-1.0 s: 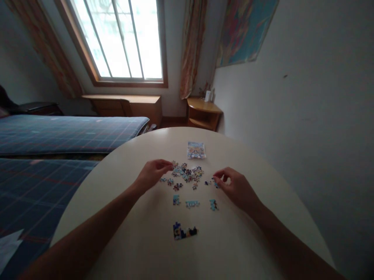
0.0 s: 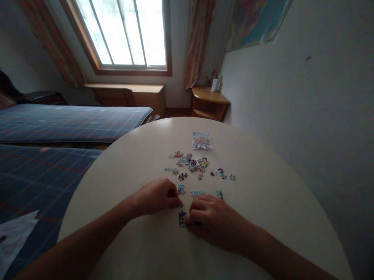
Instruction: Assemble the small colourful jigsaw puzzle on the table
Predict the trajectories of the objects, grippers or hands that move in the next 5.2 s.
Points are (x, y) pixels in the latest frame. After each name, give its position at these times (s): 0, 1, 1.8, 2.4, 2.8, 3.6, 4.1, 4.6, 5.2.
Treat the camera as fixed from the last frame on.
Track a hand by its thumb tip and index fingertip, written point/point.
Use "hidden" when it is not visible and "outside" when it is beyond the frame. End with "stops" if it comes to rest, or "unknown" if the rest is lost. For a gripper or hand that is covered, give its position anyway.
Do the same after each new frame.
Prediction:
dark blue patterned puzzle piece: (182, 205) (182, 211) stops
pink and purple puzzle piece: (175, 172) (175, 172) (175, 172) (175, 172) (175, 175) (178, 172) (201, 189) (229, 217) (229, 221)
left hand: (178, 202)/(174, 205) (181, 207)/(177, 210) (174, 171)/(171, 169) (180, 178)/(180, 171) (178, 179)/(179, 176) (180, 171)/(177, 170) (197, 186)/(195, 188) (173, 171)/(173, 168) (170, 171)/(170, 169)
right hand: (190, 227)/(189, 226) (190, 223)/(190, 225) (185, 224)/(186, 227) (185, 230)/(183, 229) (187, 225)/(185, 222) (205, 190)/(202, 186) (206, 192)/(201, 188) (234, 220)/(233, 220) (231, 190)/(230, 187)

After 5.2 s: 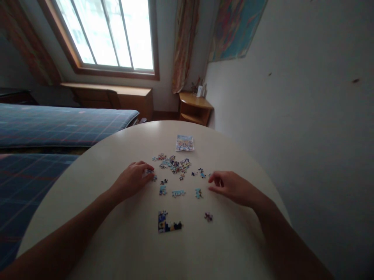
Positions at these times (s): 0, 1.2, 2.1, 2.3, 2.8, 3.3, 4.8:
blue-grey multicoloured puzzle piece: (210, 175) (210, 175) (210, 180) (207, 181) (167, 196) (163, 195) (163, 197)
left hand: (153, 173)/(154, 172) (150, 172)/(151, 171) (158, 187)/(159, 167) (158, 201)/(164, 172) (158, 194)/(167, 190) (156, 195)/(165, 198) (159, 194)/(164, 197)
right hand: (210, 188)/(210, 185) (213, 169)/(211, 168) (211, 182)/(211, 179) (209, 183)/(209, 180) (170, 198)/(167, 196) (166, 199)/(165, 192) (189, 181)/(185, 178)

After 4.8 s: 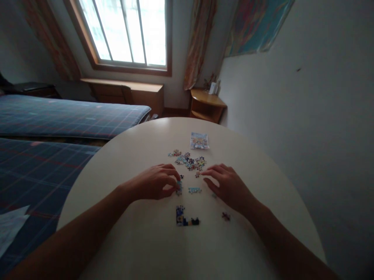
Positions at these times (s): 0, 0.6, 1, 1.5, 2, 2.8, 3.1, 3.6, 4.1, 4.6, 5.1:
pale blue and purple puzzle piece: hidden hidden hidden hidden hidden (198, 161) (203, 160) (222, 204) (222, 208) (224, 206) (222, 209)
left hand: (175, 189)/(180, 193) (165, 161)/(167, 161) (166, 159)/(168, 158) (167, 158)/(167, 158) (166, 158)/(167, 160) (167, 161)/(168, 160) (172, 165)/(174, 161) (218, 278)/(237, 238) outside/(239, 244) outside/(238, 245) outside/(238, 245)
right hand: (205, 179)/(200, 175) (220, 169)/(215, 169) (218, 169)/(213, 166) (217, 168)/(213, 166) (208, 167)/(205, 162) (199, 160)/(198, 160) (205, 160)/(204, 161) (225, 203)/(221, 205) (227, 208)/(217, 205) (224, 205)/(223, 203) (223, 207)/(223, 206)

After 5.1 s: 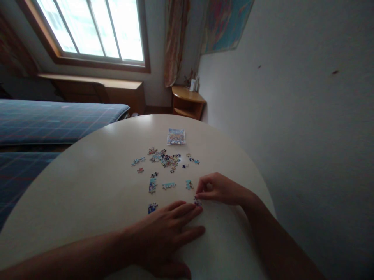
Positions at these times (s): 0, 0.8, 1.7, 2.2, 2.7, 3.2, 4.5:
left hand: outside/(208, 230) outside/(209, 230) outside/(206, 237) outside/(205, 235) (190, 248)/(186, 241) (185, 238)/(203, 216) (190, 247)/(199, 222)
right hand: (196, 197)/(197, 196) (196, 191)/(197, 196) (199, 191)/(199, 191) (200, 190)/(198, 189) (199, 187)/(198, 187) (199, 184)/(199, 184) (203, 210)/(200, 207)

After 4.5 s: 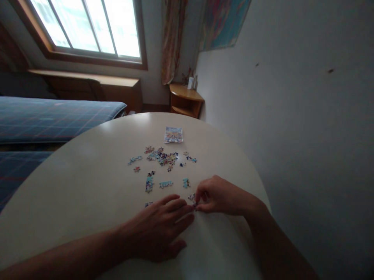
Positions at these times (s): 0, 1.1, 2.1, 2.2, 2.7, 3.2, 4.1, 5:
left hand: (187, 245)/(195, 220) (184, 244)/(195, 219) (168, 189)/(171, 184) (158, 175)/(162, 171) (152, 171)/(157, 172) (152, 167)/(159, 162) (148, 164)/(151, 163) (136, 160)/(138, 161)
right hand: (200, 209)/(196, 205) (198, 206)/(194, 197) (198, 177)/(196, 174) (197, 172)/(194, 170) (174, 158)/(171, 156) (182, 156)/(179, 155) (181, 153)/(183, 153) (185, 154)/(182, 153)

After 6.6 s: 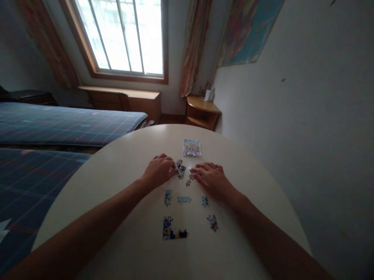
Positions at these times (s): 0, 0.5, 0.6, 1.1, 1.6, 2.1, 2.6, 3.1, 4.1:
light blue puzzle piece: hidden hidden (181, 178) (179, 190) (173, 193) (173, 192) (177, 193) stops
left hand: (178, 170)/(175, 170) (175, 174)/(176, 173) (176, 180)/(176, 179) (171, 188)/(174, 184) (165, 198)/(168, 200) (166, 198)/(168, 201) (155, 170)/(157, 168) (150, 164)/(152, 165) (152, 163)/(153, 163)
right hand: (194, 175)/(191, 171) (187, 181)/(185, 175) (183, 184)/(181, 178) (179, 193)/(180, 192) (176, 196)/(175, 195) (174, 196)/(172, 197) (188, 181)/(183, 178) (192, 177)/(189, 177) (189, 171)/(186, 170)

